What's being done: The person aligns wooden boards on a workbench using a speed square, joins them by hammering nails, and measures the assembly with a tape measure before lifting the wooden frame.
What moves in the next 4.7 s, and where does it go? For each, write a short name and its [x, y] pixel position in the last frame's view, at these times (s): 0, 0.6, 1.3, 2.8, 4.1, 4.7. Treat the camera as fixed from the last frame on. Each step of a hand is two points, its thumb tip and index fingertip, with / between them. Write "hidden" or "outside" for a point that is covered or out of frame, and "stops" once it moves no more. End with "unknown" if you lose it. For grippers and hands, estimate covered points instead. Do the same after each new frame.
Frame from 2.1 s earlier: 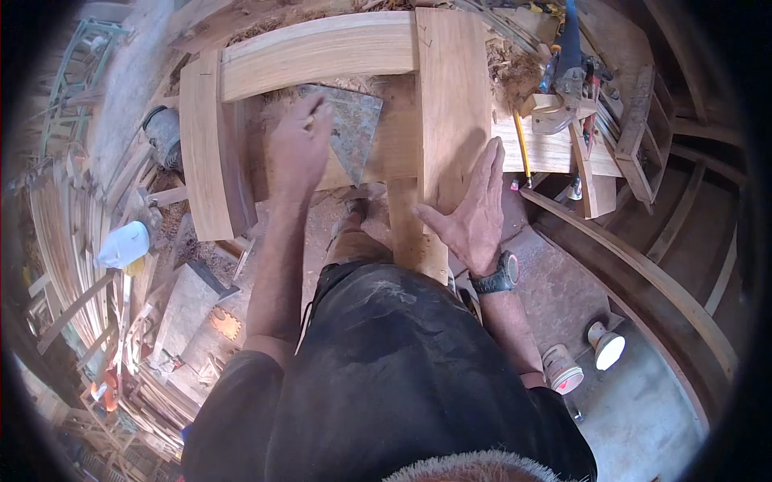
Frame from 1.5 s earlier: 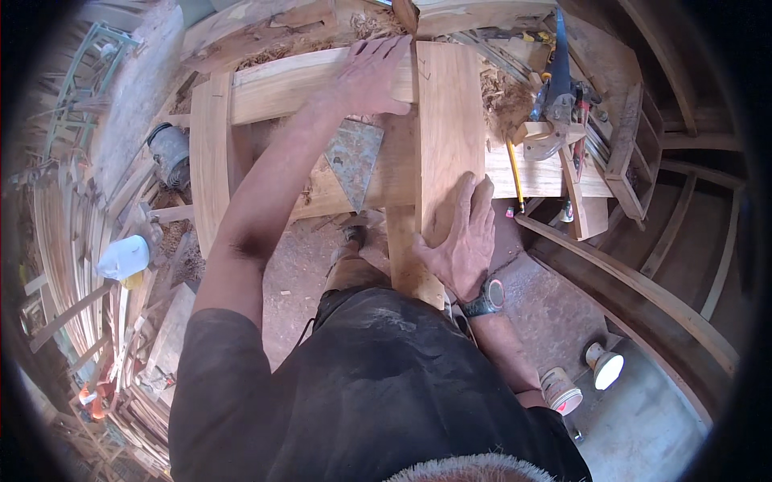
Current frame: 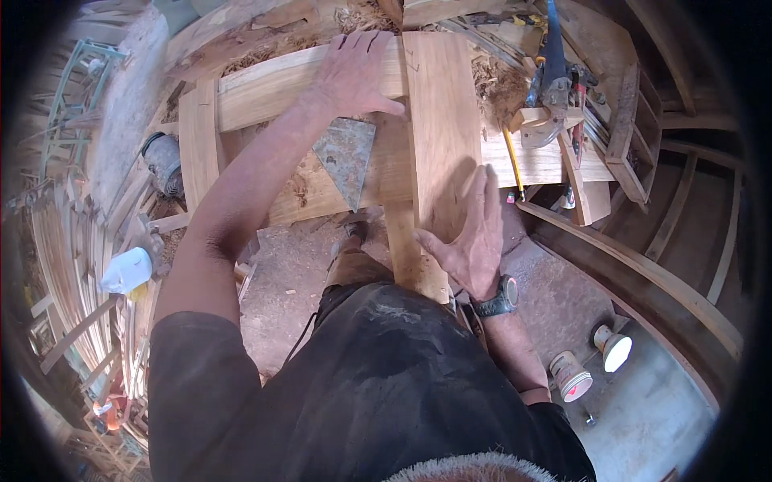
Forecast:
red-handled claw hammer: [579, 116] [579, 116] [579, 116] [449, 229] [472, 94] [467, 103]
right hand: [418, 234]/[477, 163] [475, 198]/[523, 152] [554, 163]/[555, 152] [490, 266]/[501, 252] [493, 149]/[492, 166] [491, 156]/[501, 172]

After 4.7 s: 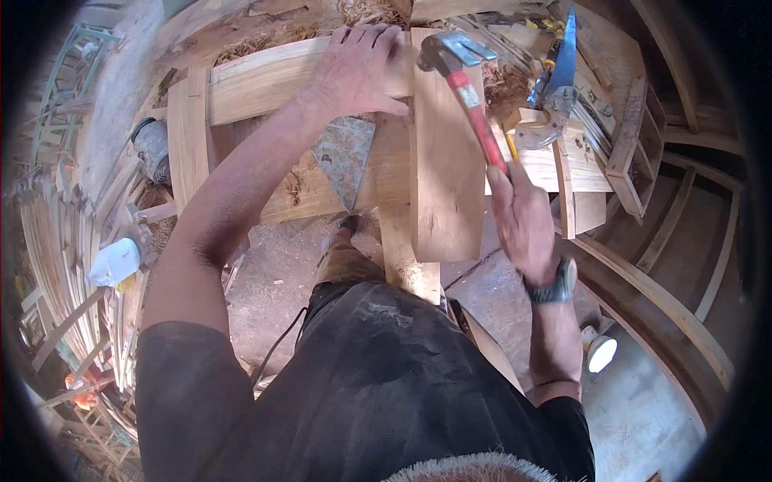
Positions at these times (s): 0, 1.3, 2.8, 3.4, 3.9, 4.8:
red-handled claw hammer: [474, 111] [478, 104] [602, 135] [589, 119] hidden hidden
wide wooden side board: [189, 147] [189, 147] [189, 147] [189, 147] [197, 171] [198, 176]
left hand: [400, 104]/[394, 23] [399, 106]/[391, 27] [401, 101]/[399, 22] [302, 151]/[286, 115] [218, 163]/[173, 152] [207, 164]/[179, 139]
right hand: [494, 168]/[502, 182] [496, 157]/[503, 176] [589, 169]/[572, 186] [579, 142]/[590, 138] [541, 151]/[551, 116] [330, 153]/[371, 129]

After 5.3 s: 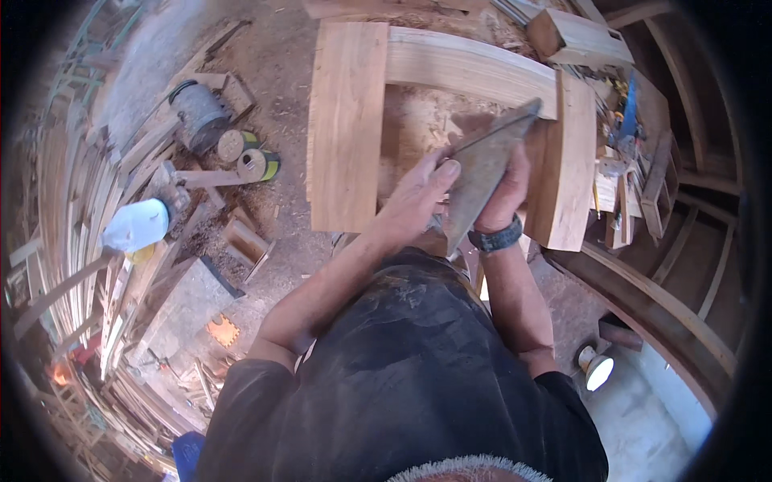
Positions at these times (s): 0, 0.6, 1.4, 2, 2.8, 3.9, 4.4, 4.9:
triangular metal speed square: [482, 166] [437, 163] [432, 123] [415, 123] stops
left hand: [454, 161]/[451, 149] [435, 143]/[437, 134] [406, 176]/[424, 175] [400, 156]/[411, 149] [399, 155]/[411, 147] [394, 154]/[407, 147] [396, 156]/[409, 151] [394, 156]/[409, 155]
right hand: [529, 142]/[492, 113] [476, 148]/[479, 119] [467, 103]/[465, 86] [450, 97]/[452, 74] [447, 95]/[448, 38] [457, 100]/[445, 46] [443, 104]/[439, 40] [437, 98]/[439, 38]

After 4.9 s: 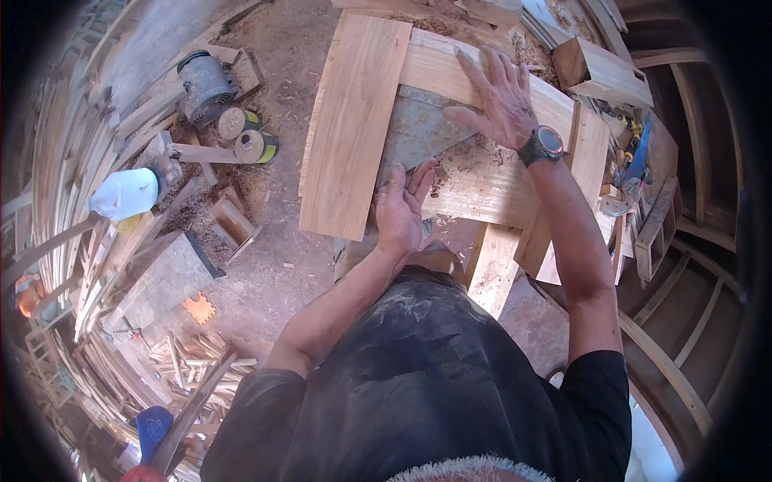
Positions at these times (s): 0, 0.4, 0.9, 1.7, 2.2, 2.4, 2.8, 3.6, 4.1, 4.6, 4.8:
left hand: [395, 162]/[410, 163] [393, 161]/[408, 161] [403, 153]/[418, 145] [401, 153]/[423, 148] [418, 167]/[436, 163] [421, 237]/[413, 192] [383, 211]/[331, 142] [368, 210]/[334, 146] [369, 206]/[336, 143] [374, 211]/[329, 140] [374, 207]/[329, 134]
right hand: [449, 109]/[462, 48] [448, 105]/[459, 45] [454, 112]/[450, 58] [473, 110]/[442, 75] [478, 110]/[438, 75] [481, 117]/[438, 79] [480, 113]/[438, 74] [475, 121]/[438, 76] [479, 115]/[439, 74] [470, 110]/[454, 68] [475, 108]/[457, 65]

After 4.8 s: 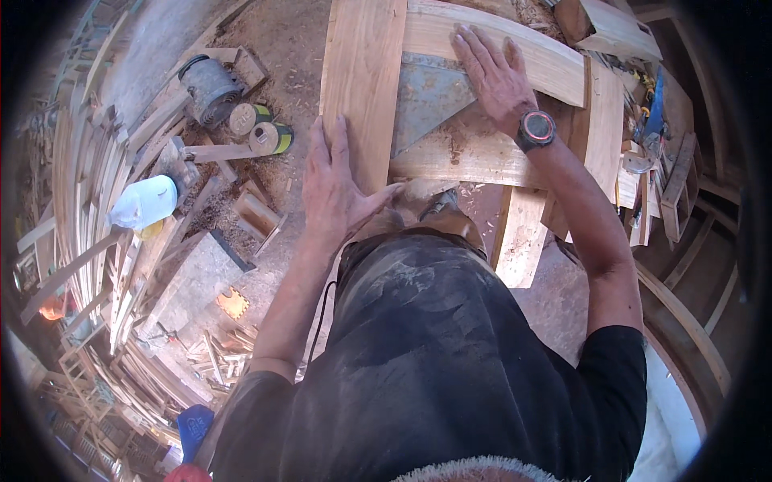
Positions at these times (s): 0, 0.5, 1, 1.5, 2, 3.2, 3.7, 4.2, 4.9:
left hand: [394, 181]/[339, 114] [396, 168]/[340, 104] [408, 71]/[360, 24] [402, 52]/[369, 11] [389, 3]/outside outside outside outside [389, 10]/outside

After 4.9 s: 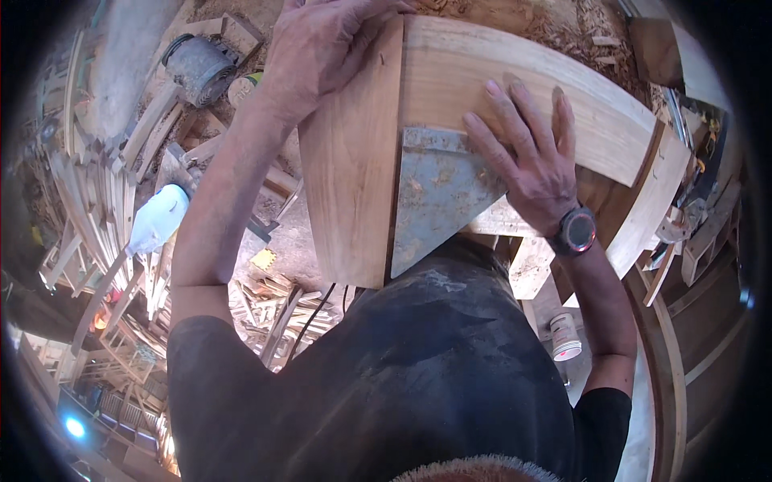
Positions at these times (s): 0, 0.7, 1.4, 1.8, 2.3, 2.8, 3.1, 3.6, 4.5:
triangular metal speed square: [439, 190] [596, 97] [630, 161] [630, 161] [630, 161] [516, 148] [493, 159] [492, 176] [424, 192]
wide wooden side board: [355, 154] [346, 157] [349, 165] [344, 160] [341, 163] [349, 159] stops
left hand: [379, 22]/outside [384, 3]/outside [364, 58]/outside [387, 143]/[303, 80] [386, 141]/[299, 82] [392, 141]/[302, 79] [354, 92]/[301, 42] outside outside
right hand: [502, 146]/[470, 109] [623, 128]/[645, 89] [450, 46]/[449, 18] [443, 45]/[442, 9] [512, 62]/[525, 5] [531, 160]/[541, 99] [537, 166]/[503, 113] [536, 158]/[495, 118] [462, 156]/[414, 138]

